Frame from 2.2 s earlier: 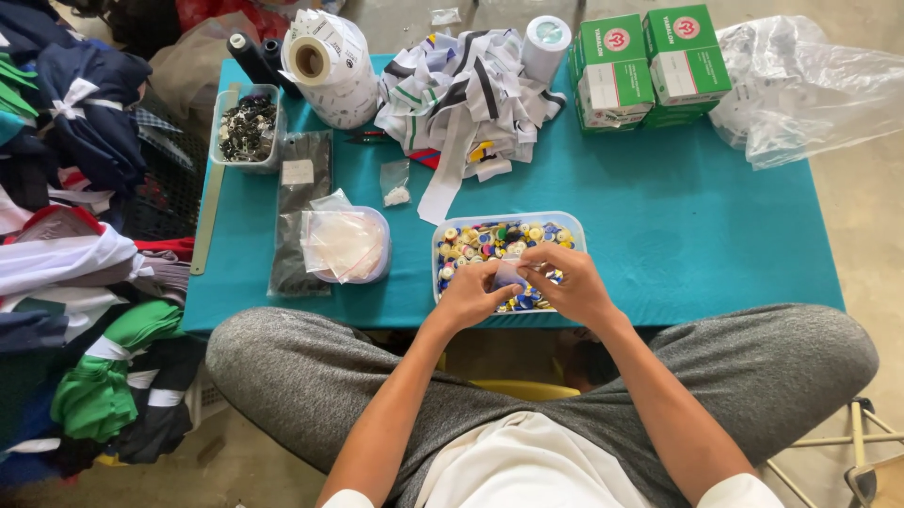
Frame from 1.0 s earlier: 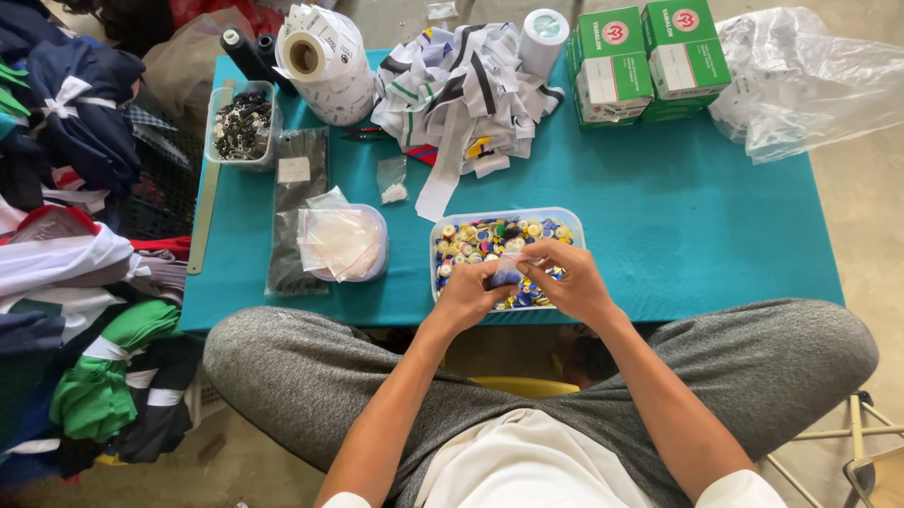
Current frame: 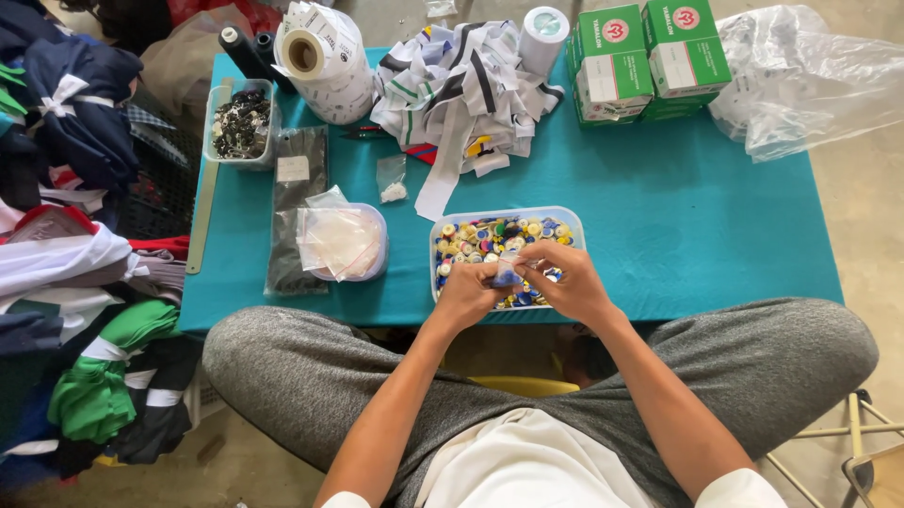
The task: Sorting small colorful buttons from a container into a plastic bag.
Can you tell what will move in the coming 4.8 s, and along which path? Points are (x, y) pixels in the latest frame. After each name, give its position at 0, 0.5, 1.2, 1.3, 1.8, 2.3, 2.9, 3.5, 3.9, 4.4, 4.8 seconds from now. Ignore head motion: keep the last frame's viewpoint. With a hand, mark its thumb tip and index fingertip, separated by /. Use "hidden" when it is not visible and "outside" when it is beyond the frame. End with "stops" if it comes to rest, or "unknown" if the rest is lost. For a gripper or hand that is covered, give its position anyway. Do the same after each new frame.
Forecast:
small clear zip bag with blue buttons: (506, 272) (506, 272) (510, 278) (511, 280) (507, 277) (506, 274) (509, 272) (496, 260) stops
left hand: (523, 287)/(510, 290) (521, 288)/(510, 299) (529, 305)/(527, 288) (531, 309)/(528, 294) (523, 299)/(515, 291) (528, 298)/(521, 285) (536, 290)/(531, 254) (521, 267)/(505, 241) stops
right hand: (517, 267)/(516, 259) (520, 265)/(517, 257) (522, 262)/(518, 255) (522, 263)/(520, 256) (522, 265)/(520, 259) (522, 265)/(518, 257) (511, 279)/(519, 279) (522, 255)/(521, 238) (507, 269)/(514, 270) (529, 244)/(521, 234) (537, 242)/(529, 229)

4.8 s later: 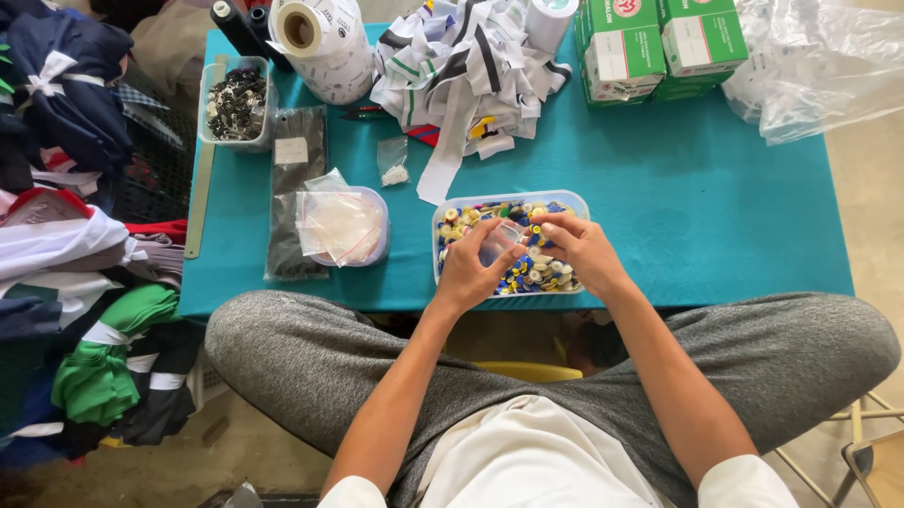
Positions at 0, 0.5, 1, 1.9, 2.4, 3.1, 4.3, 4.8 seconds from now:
left hand: (525, 250)/(510, 222) (527, 250)/(512, 223) (528, 251)/(512, 224) (532, 262)/(519, 229) (528, 265)/(517, 246) (526, 270)/(516, 259) (528, 264)/(520, 240) (515, 258)/(516, 243)
right hand: (542, 226)/(534, 213) (531, 243)/(522, 232) (534, 253)/(531, 250) (525, 236)/(521, 231) (531, 238)/(524, 231) (524, 248)/(517, 242) (537, 240)/(531, 235) (534, 246)/(520, 239)

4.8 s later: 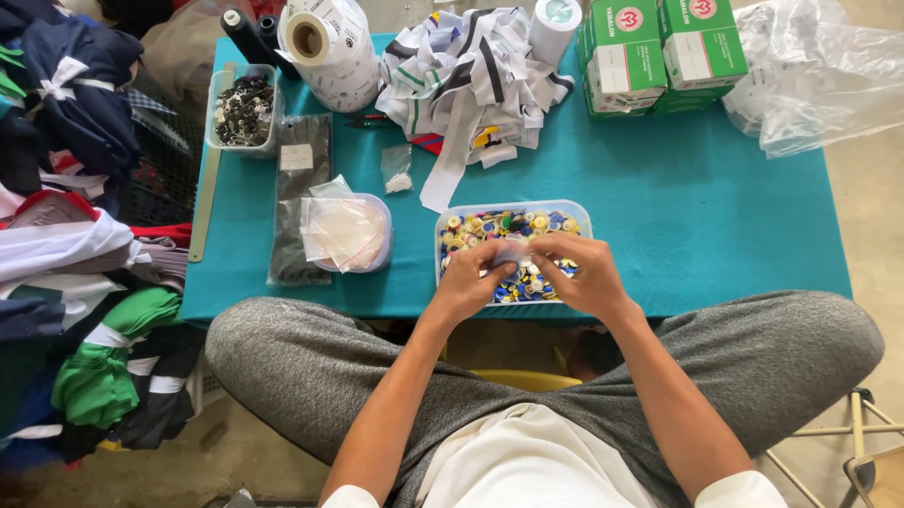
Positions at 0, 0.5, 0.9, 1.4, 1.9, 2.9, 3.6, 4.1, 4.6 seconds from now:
left hand: (518, 267)/(519, 252) (536, 276)/(519, 230) (528, 266)/(517, 232) (525, 265)/(516, 234) (523, 261)/(510, 228) (529, 270)/(515, 236) (531, 269)/(521, 243) (527, 280)/(522, 252) (527, 281)/(517, 251)
right hand: (537, 256)/(523, 248) (532, 262)/(516, 256) (538, 239)/(528, 226) (517, 268)/(520, 262) (546, 242)/(529, 226) (532, 246)/(533, 228) (516, 266)/(515, 258) (531, 251)/(528, 244) (531, 251)/(528, 245)

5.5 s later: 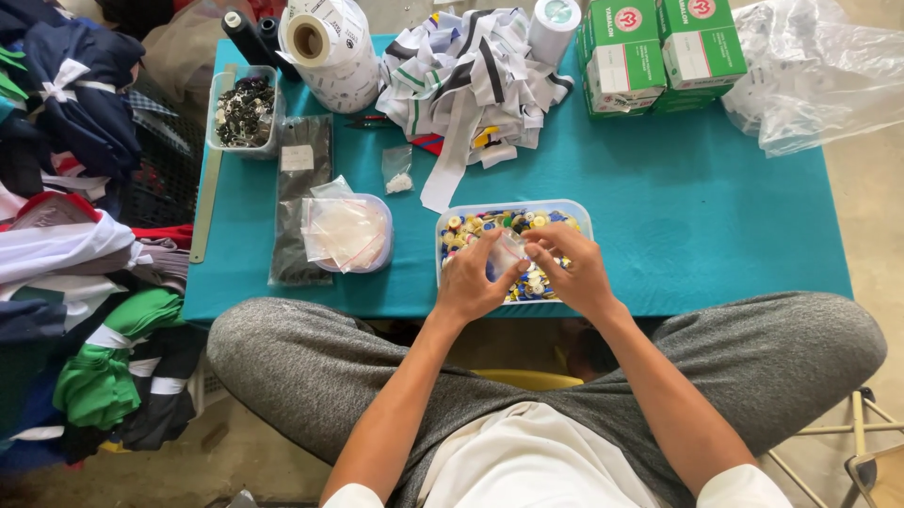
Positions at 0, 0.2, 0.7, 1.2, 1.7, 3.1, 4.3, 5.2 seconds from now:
right hand: (523, 245)/(520, 236) (530, 239)/(528, 223) (514, 269)/(526, 269) (535, 241)/(529, 224) (540, 233)/(528, 224) (535, 244)/(525, 231) (520, 258)/(520, 249) (523, 256)/(525, 246)

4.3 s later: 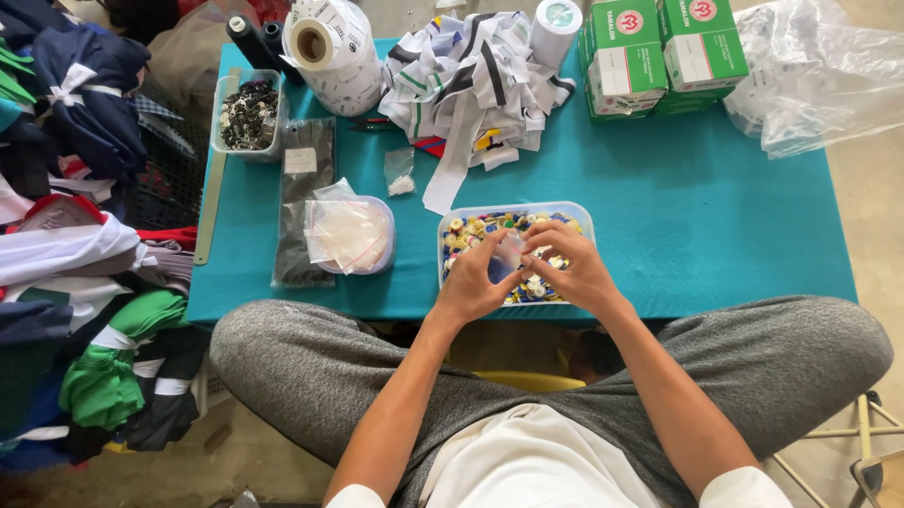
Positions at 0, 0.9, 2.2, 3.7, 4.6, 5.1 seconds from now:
left hand: (534, 273)/(520, 230) (532, 273)/(517, 231) (527, 264)/(512, 238) (523, 259)/(509, 237) (532, 273)/(518, 239) (523, 284)/(517, 255)
right hand: (522, 259)/(522, 249) (525, 257)/(527, 247) (527, 252)/(522, 242) (541, 242)/(542, 231) (527, 254)/(527, 244) (528, 254)/(527, 246)

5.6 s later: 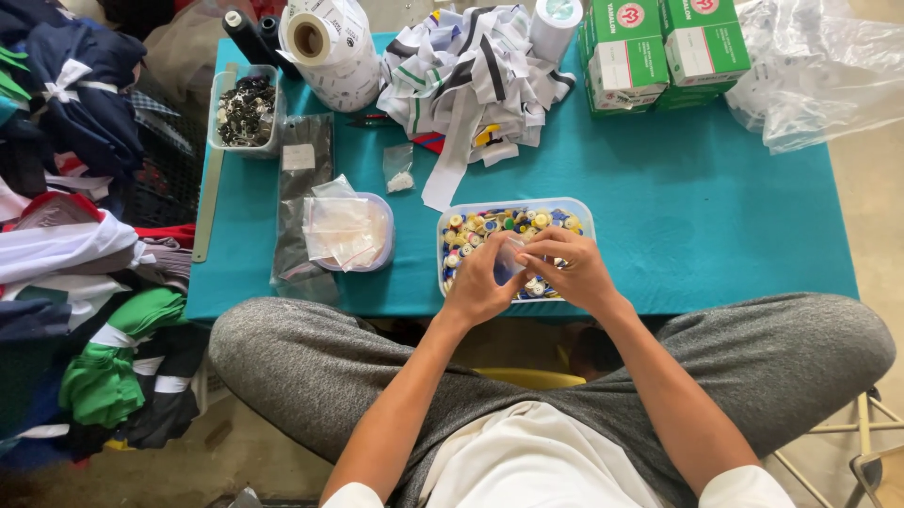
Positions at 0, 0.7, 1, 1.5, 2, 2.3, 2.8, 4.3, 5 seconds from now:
left hand: (538, 275)/(525, 239) (521, 252)/(508, 236) (531, 263)/(508, 238) (520, 254)/(507, 242) (520, 253)/(507, 242) (521, 253)/(506, 240) (518, 249)/(503, 235) (530, 267)/(517, 242) (530, 282)/(524, 257)
right hand: (521, 255)/(517, 254) (508, 272)/(516, 263) (519, 267)/(525, 265) (523, 249)/(519, 237) (541, 231)/(534, 221) (541, 241)/(531, 220) (522, 255)/(521, 244) (519, 260)/(518, 251) (534, 248)/(536, 242)

